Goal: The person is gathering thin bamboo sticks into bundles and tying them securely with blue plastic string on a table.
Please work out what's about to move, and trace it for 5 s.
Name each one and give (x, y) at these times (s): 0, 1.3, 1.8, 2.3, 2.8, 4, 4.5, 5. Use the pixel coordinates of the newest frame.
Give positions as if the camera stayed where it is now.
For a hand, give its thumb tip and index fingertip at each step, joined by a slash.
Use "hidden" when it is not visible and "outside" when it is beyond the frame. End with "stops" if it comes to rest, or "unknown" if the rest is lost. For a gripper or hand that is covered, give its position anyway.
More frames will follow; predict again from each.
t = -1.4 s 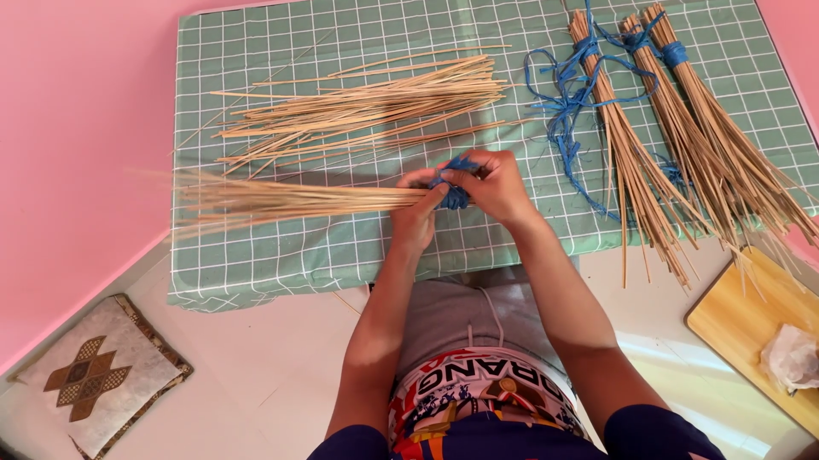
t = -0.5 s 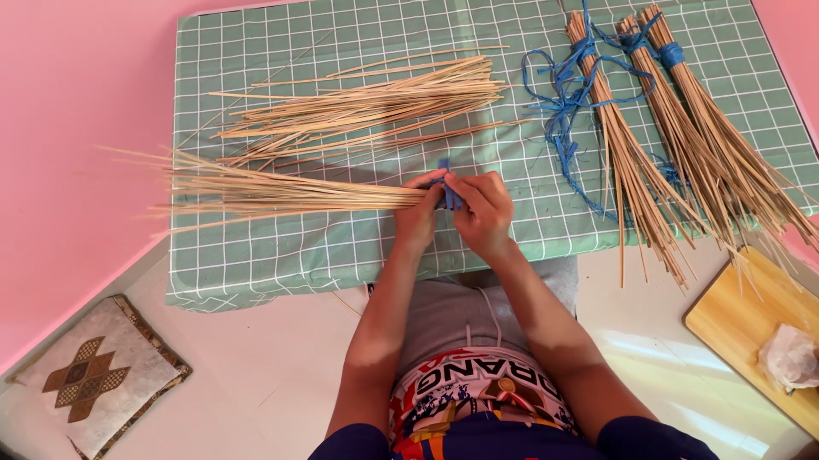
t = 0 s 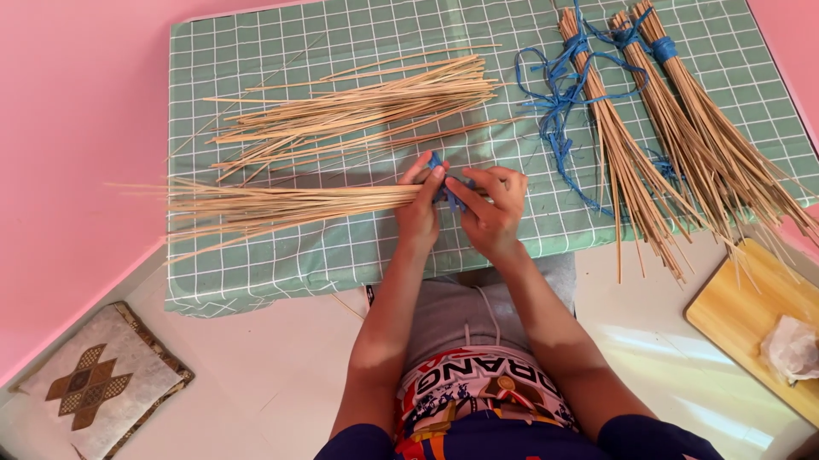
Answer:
bamboo stick bundle tied with blue string: (326, 202) (360, 124) (533, 98) (674, 94) (678, 135) (631, 120) stops
green checked tablecloth: (471, 138) (471, 138) (471, 138) (471, 138) (471, 138) (456, 131) (459, 133) (456, 127)
left hand: (439, 169)/(428, 153) (428, 122)/(411, 133) (478, 195)/(485, 180) (374, 170)/(374, 146) (334, 190)/(340, 182) (208, 166)/(202, 155) (182, 198)/(182, 201) (185, 194)/(183, 198)
right hand: (463, 182)/(443, 184) (454, 203)/(448, 203) (514, 158)/(482, 143) (623, 88)/(638, 82) (630, 111)/(652, 86) (509, 119)/(520, 94) (507, 121)/(517, 97) (507, 124)/(519, 102)

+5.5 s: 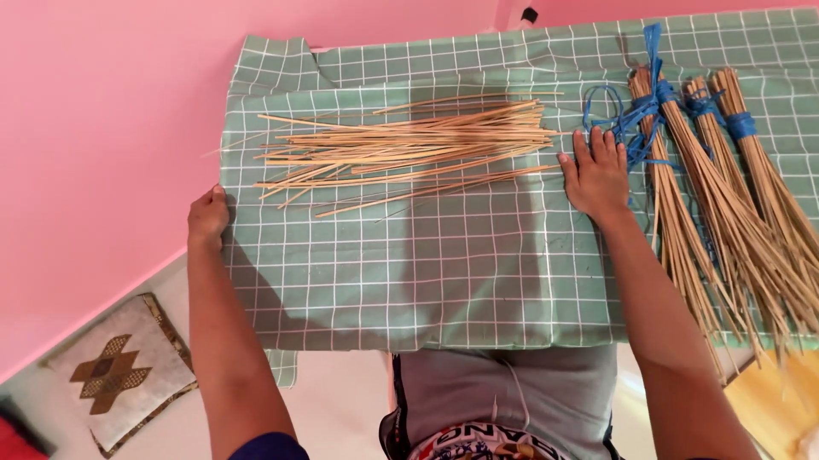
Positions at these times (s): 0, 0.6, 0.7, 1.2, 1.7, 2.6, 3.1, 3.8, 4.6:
green checked tablecloth: (512, 185) (511, 195) (509, 193) (509, 191) (486, 225) (513, 213) (520, 202) (500, 188) (503, 196)
left hand: (218, 187)/(219, 189) (222, 203)/(224, 194) (246, 211)/(244, 195) (255, 197)/(242, 182) (244, 176)/(245, 160) (227, 171)/(219, 156) (218, 176)/(203, 161) (253, 225)/(239, 202) (230, 246)/(225, 227)
right hand: (560, 156)/(577, 132) (572, 176)/(589, 148) (565, 193)/(580, 164) (571, 189)/(583, 165) (740, 133)/(754, 108) (792, 150)/outside unknown

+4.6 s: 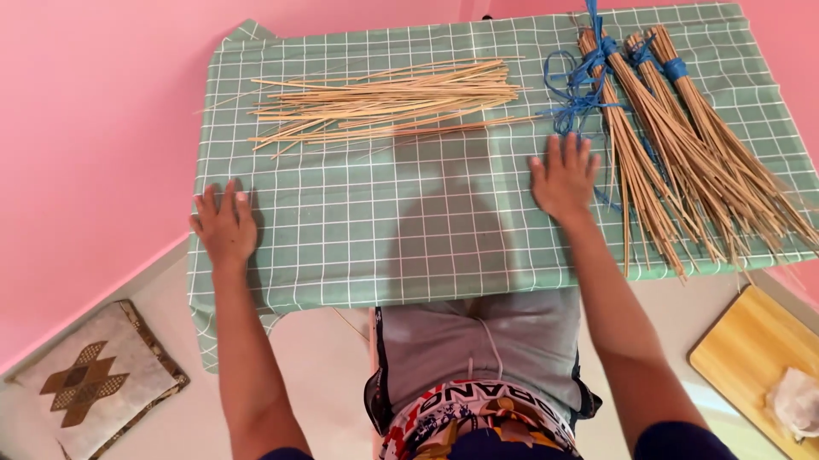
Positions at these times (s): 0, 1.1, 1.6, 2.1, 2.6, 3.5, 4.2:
small bunch of untied bamboo sticks: hidden hidden hidden hidden (441, 121) (523, 159) (438, 188)
left hand: (243, 194)/(236, 183) (349, 155)/(402, 161) (386, 158)/(400, 179) (412, 161)/(408, 193) (428, 117)/(427, 121) (470, 203)/(467, 204) (396, 166)/(432, 165)
right hand: (532, 161)/(549, 141) (512, 149)/(482, 142) (511, 178)/(521, 179) (536, 177)/(523, 164) (532, 182)/(518, 174) (568, 164)/(564, 163) (555, 172)/(549, 167)

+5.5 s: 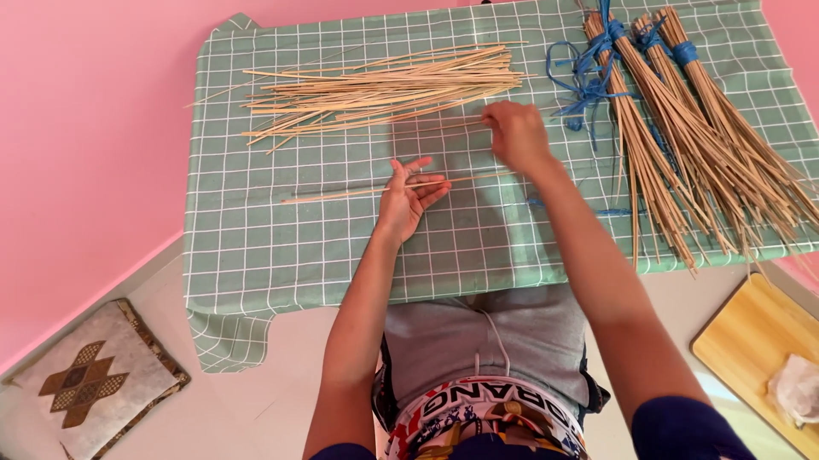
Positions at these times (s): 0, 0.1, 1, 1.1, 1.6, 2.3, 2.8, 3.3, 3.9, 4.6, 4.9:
small bunch of untied bamboo sticks: (416, 185) (414, 187) (419, 184) (419, 182) (415, 185) (424, 183) (416, 189) (378, 196) (374, 198) (367, 197) (363, 197)
left hand: (390, 159)/(428, 159) (393, 159)/(427, 157) (391, 159)/(420, 162) (391, 158)/(419, 161) (395, 160)/(421, 161) (397, 159)/(423, 168) (408, 162)/(433, 179) (412, 163)/(434, 180) (420, 168)/(440, 187) stops
right hand: (485, 123)/(482, 127) (476, 147)/(470, 147) (539, 179)/(585, 168) (530, 180)/(582, 165) (558, 177)/(581, 161) (566, 185)/(585, 166) (544, 188)/(567, 164) (525, 185)/(506, 168) (530, 185)/(550, 189) (505, 198)/(512, 174) (513, 138)/(515, 111)

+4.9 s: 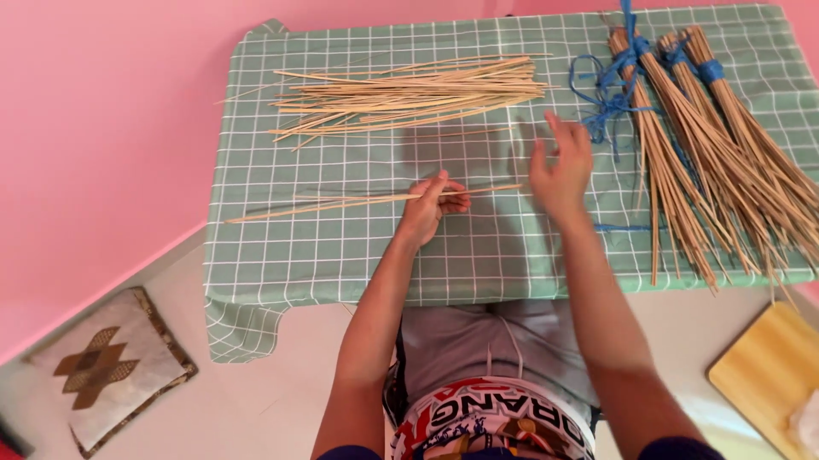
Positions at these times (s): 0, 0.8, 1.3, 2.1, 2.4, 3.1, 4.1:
small bunch of untied bamboo sticks: (384, 199) (382, 202) (381, 204) (377, 199) (380, 194) (368, 188) (370, 187)
left hand: (441, 171)/(461, 188) (435, 170)/(454, 163) (432, 170)/(465, 180) (421, 169)/(464, 188) (411, 169)/(462, 182) (413, 164)/(459, 177) (443, 174)/(468, 182)
right hand: (534, 146)/(537, 120) (521, 149)/(517, 149) (510, 181)/(537, 156) (492, 209)/(513, 171) (496, 202)/(519, 166) (490, 99)/(488, 80) (504, 181)/(502, 178)

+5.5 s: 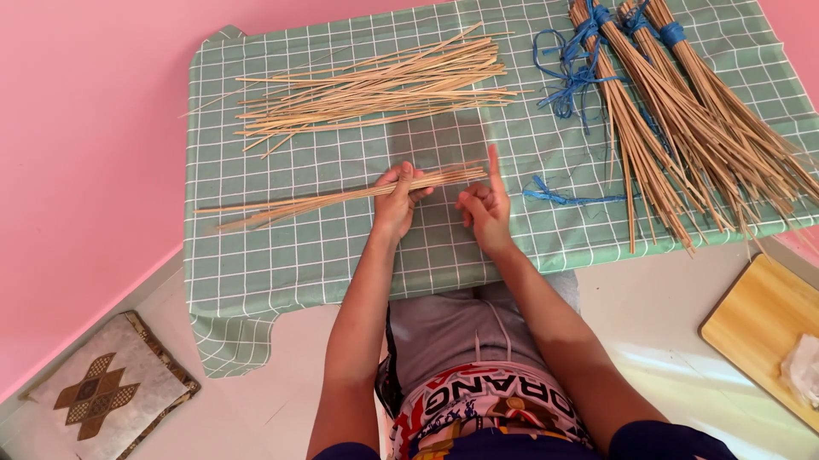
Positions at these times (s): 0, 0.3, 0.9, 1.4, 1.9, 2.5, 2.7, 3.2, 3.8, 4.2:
left hand: (404, 163)/(413, 172) (403, 163)/(416, 174) (402, 163)/(414, 175) (405, 162)/(416, 176) (409, 162)/(422, 176) (431, 171)/(432, 168) (423, 166)/(427, 169) (408, 162)/(412, 167) stops
right hand: (464, 194)/(496, 150) (467, 193)/(497, 151) (465, 190)/(487, 149) (477, 101)/(477, 82) (495, 102)/(493, 103) (462, 173)/(454, 166) (462, 168)/(456, 158) (480, 180)/(519, 145) (460, 193)/(489, 148) (460, 197)/(482, 148)

